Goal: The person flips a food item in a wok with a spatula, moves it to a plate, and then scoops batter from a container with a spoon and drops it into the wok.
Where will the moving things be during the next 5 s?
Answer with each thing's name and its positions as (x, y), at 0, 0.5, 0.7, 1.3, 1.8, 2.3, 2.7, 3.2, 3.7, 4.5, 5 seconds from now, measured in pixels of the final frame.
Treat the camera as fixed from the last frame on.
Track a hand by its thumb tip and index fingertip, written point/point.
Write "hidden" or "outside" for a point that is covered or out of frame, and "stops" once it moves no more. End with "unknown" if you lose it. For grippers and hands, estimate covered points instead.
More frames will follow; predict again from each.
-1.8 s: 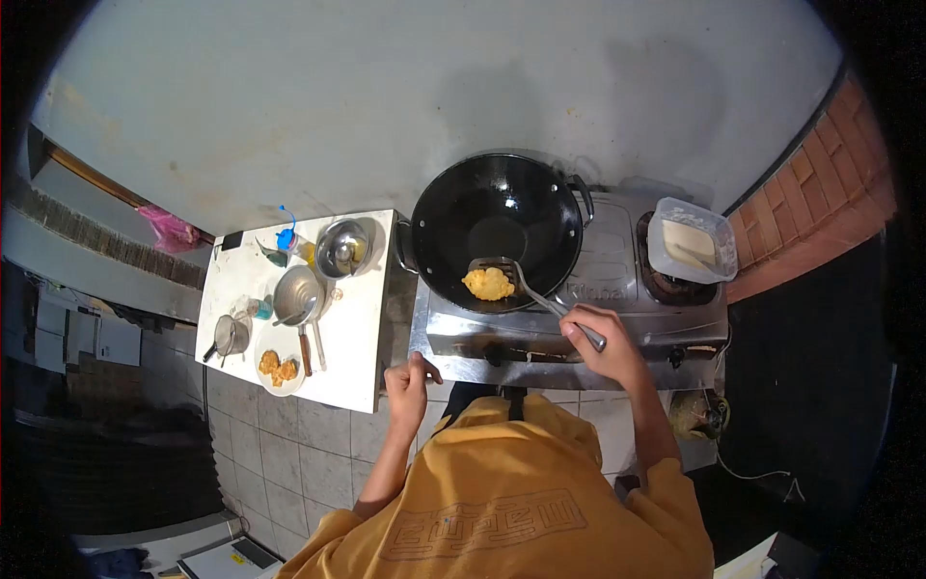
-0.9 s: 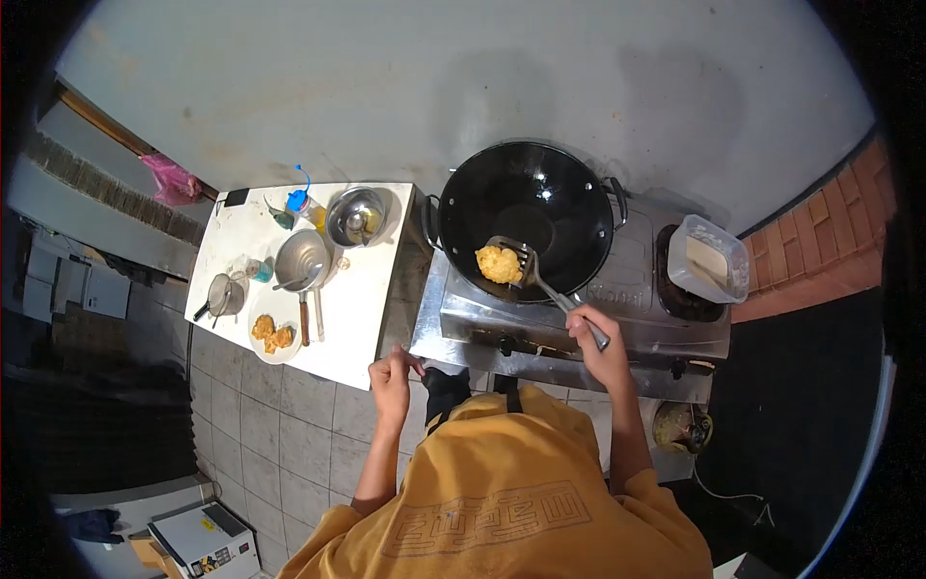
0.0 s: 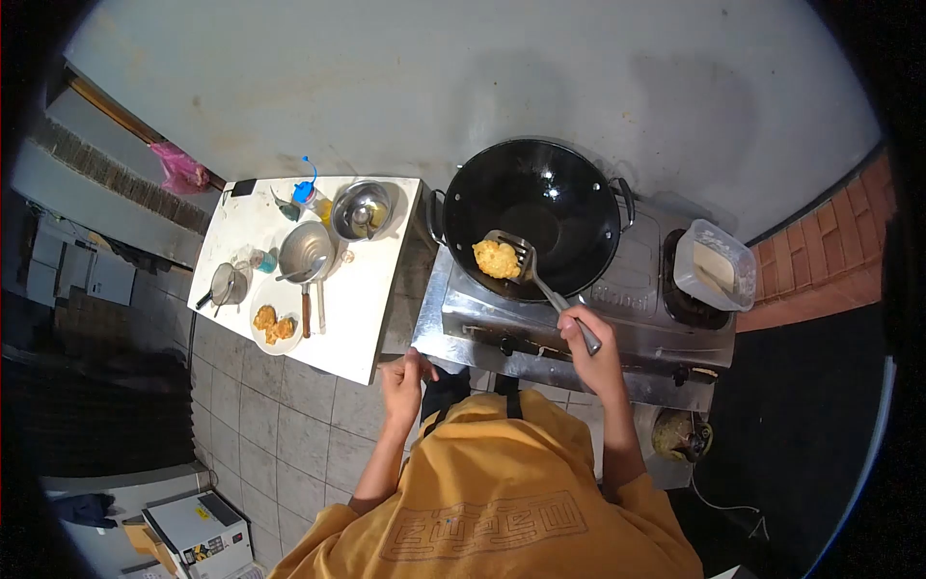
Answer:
metal slotted spatula: (546, 289) (571, 301) (572, 298) (548, 284) (537, 284) (537, 274) (559, 276) (549, 288) (544, 283) (551, 290) (552, 283)
golden fried fritter: (496, 259) (521, 276) (524, 276) (498, 254) (491, 250) (486, 251) (501, 259) (501, 255) (492, 250) (499, 258) (500, 259)
left hand: (410, 347)/(433, 376) (456, 331)/(469, 365) (459, 331)/(472, 366) (453, 354)/(470, 388) (425, 344)/(438, 379) (406, 322)/(418, 356) (387, 314)/(415, 343) (414, 295)/(424, 307) (423, 314)/(435, 318) (427, 313)/(438, 317) (420, 316)/(429, 314)
right hand: (567, 322)/(566, 326) (589, 329)/(590, 331) (593, 324)/(592, 324) (567, 311)/(567, 315) (555, 311)/(554, 319) (569, 292)/(567, 306) (592, 297)/(595, 309) (570, 323)/(570, 327) (567, 316)/(567, 320) (574, 321)/(574, 326) (582, 309)/(582, 318)

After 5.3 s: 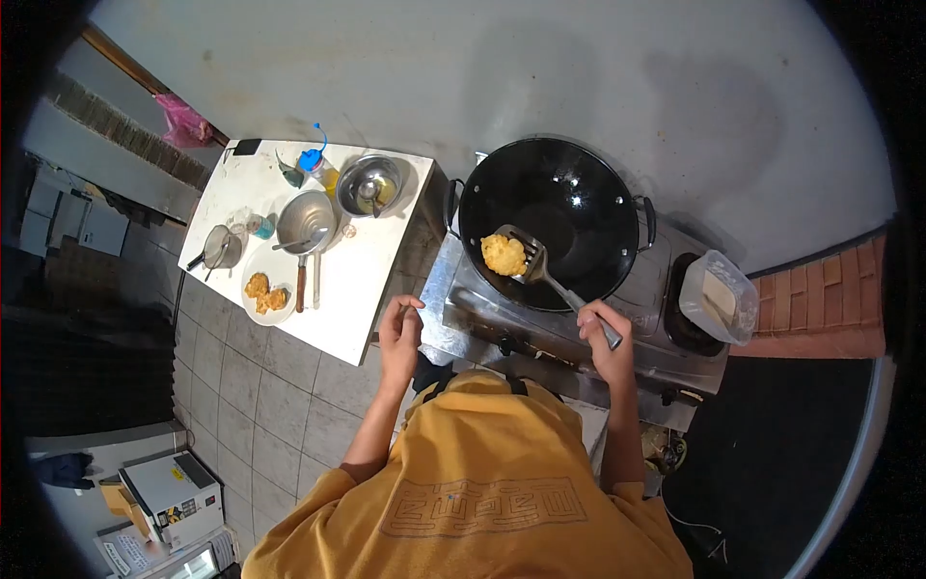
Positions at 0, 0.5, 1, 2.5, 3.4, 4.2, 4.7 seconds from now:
left hand: (415, 309)/(422, 306) (415, 301)/(422, 299) (423, 289)/(432, 287) (435, 274)/(442, 275) (426, 274)/(438, 276) (431, 273)/(443, 275) (435, 274)/(446, 274)
right hand: (590, 315)/(586, 326) (597, 302)/(591, 319) (599, 324)/(592, 338) (593, 310)/(584, 323) (618, 316)/(606, 327) (583, 338)/(578, 345) (567, 333)/(564, 338)

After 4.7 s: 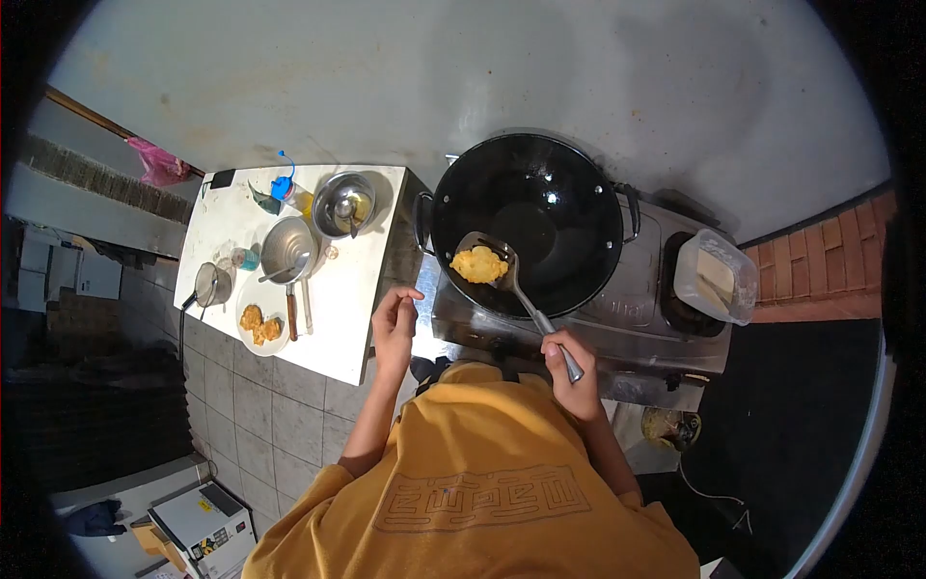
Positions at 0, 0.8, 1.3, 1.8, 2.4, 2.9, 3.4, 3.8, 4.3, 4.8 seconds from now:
metal slotted spatula: (527, 304) (531, 300) (533, 302) (531, 300) (534, 303) (538, 305) (539, 309) (534, 304) (544, 309) (555, 320)
golden fried fritter: (479, 265) (483, 265) (484, 264) (484, 265) (486, 269) (488, 270) (489, 273) (484, 271) (493, 279) (505, 284)
right hand: (551, 346)/(549, 351) (559, 339)/(556, 346) (558, 340)/(556, 346) (558, 341)/(556, 346) (562, 340)/(561, 348) (563, 343)/(562, 350) (563, 347)/(561, 349) (559, 342)/(558, 344) (572, 347)/(571, 351) (580, 357)/(579, 361)

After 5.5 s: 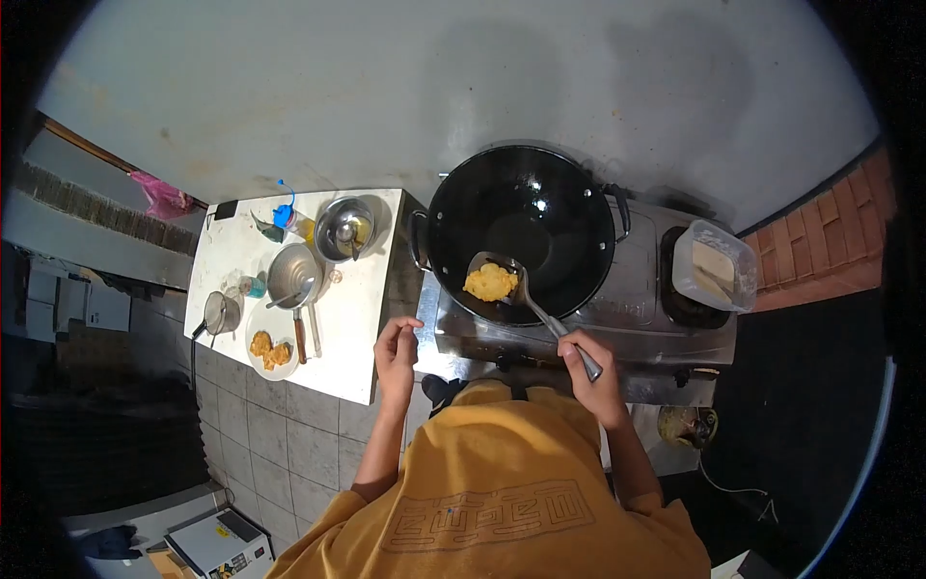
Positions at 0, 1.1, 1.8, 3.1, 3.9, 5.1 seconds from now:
metal slotted spatula: (538, 311) (544, 286) (556, 294) hidden hidden hidden
golden fried fritter: (491, 282) (482, 266) (493, 255) hidden hidden hidden
left hand: (410, 327)/(422, 327) (402, 334)/(413, 334) (341, 330)/(350, 337) (722, 577)/outside outside outside
right hand: (565, 346)/(564, 350) (590, 292)/(583, 303) (605, 333)/(595, 338) unknown

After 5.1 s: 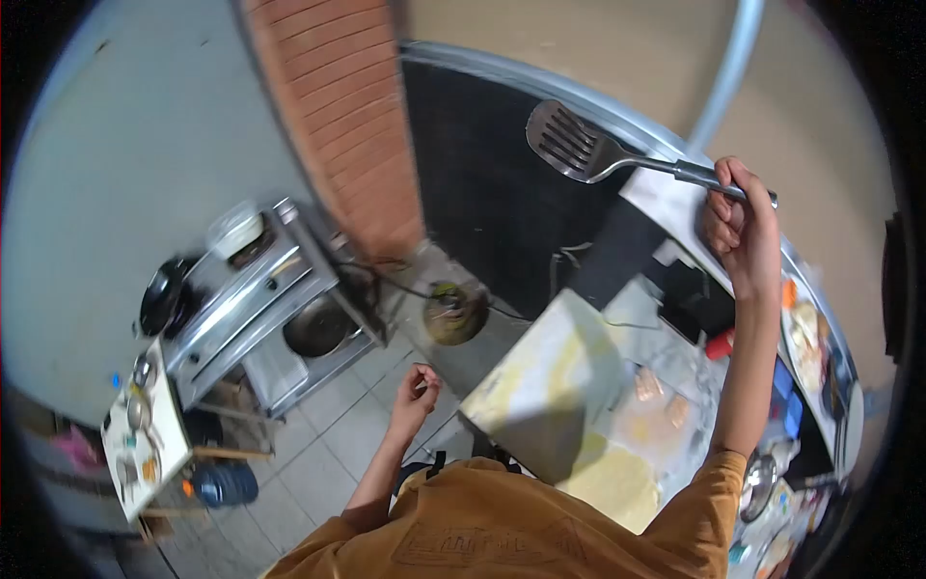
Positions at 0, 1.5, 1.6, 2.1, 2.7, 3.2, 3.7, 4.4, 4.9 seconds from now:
metal slotted spatula: (648, 164) (117, 324) (113, 334) (132, 370) (142, 378) stops
metal spoon: (239, 233) (239, 233) (239, 233) (239, 233) (239, 233) (239, 233) (239, 233) (237, 230) (209, 216)
left hand: (438, 380)/(433, 381) (149, 398)/(150, 398) (148, 399)/(150, 398) (140, 428)/(139, 422) (140, 435)/(139, 433) (147, 412)/(149, 409) (171, 309)/(179, 310) (218, 245)/(219, 242) (201, 245)/(202, 246)
right hand: (741, 162)/(729, 185) (114, 310)/(117, 316) (111, 320)/(113, 326) (127, 372)/(127, 371) (140, 389)/(142, 375) (144, 401)/(149, 404) (221, 228)/(223, 226) (252, 227)/(255, 222) (215, 207)/(218, 205)

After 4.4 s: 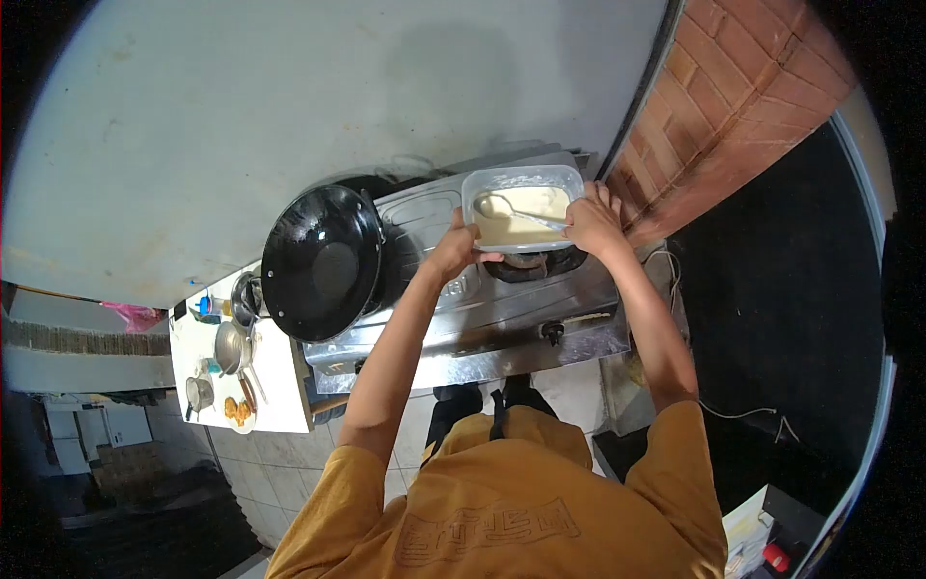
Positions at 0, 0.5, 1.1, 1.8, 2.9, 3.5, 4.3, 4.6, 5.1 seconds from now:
clear plastic batter container: (524, 208) (507, 215) (500, 254) (489, 265) (502, 282) (490, 285) (482, 294) (479, 297) (488, 304)
metal spoon: (530, 216) (519, 213) (500, 262) (566, 255) (521, 305) (537, 290) (490, 342) (486, 355) (509, 346)
left hand: (482, 232)/(474, 208) (458, 242)/(445, 223) (424, 274)/(434, 264) (415, 297)/(416, 276) (422, 315)/(419, 289) (406, 326)/(415, 293) unknown
right hand: (568, 235)/(574, 227) (550, 208)/(553, 202) (535, 260)/(519, 249) (619, 260)/(604, 251) (563, 340)/(552, 330) (600, 305)/(589, 302) (543, 351)/(536, 347) (544, 371)/(536, 367) (573, 343)/(560, 345)

